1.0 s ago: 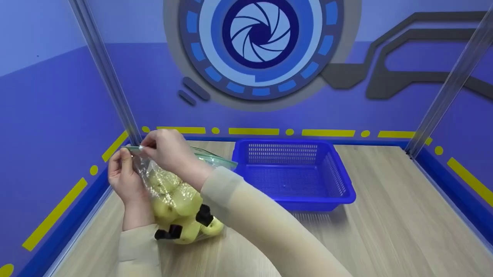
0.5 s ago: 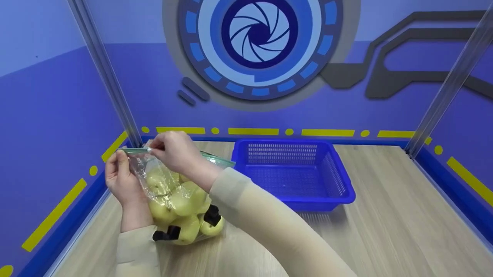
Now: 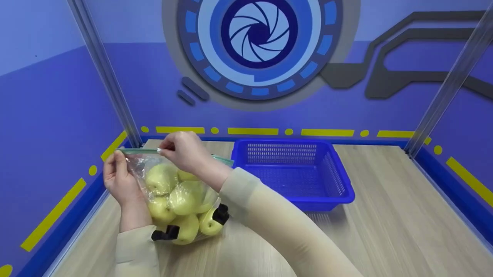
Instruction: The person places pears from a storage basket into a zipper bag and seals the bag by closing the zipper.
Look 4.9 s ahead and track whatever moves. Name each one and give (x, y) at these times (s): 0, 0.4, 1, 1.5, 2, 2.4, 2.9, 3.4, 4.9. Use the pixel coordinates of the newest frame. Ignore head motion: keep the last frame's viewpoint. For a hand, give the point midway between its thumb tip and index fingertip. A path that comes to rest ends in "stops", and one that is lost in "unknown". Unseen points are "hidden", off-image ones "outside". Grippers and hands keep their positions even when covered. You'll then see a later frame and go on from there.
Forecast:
left hand: (124, 154) (120, 155) (117, 156) (116, 158) (115, 158) (115, 158) (115, 159) (112, 162) (138, 169)
right hand: (163, 154) (169, 155) (187, 155) (201, 155) (215, 154) (222, 153) (226, 153) (209, 183) (192, 189)

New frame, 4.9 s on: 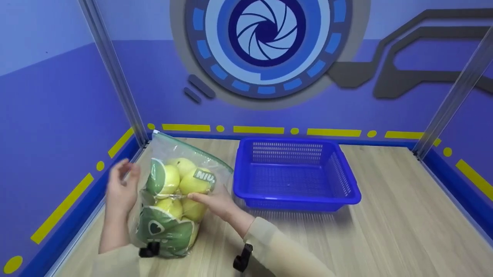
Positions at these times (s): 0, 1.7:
clear zipper bag of pears: (177, 195) (189, 197)
left hand: (144, 166) (166, 177)

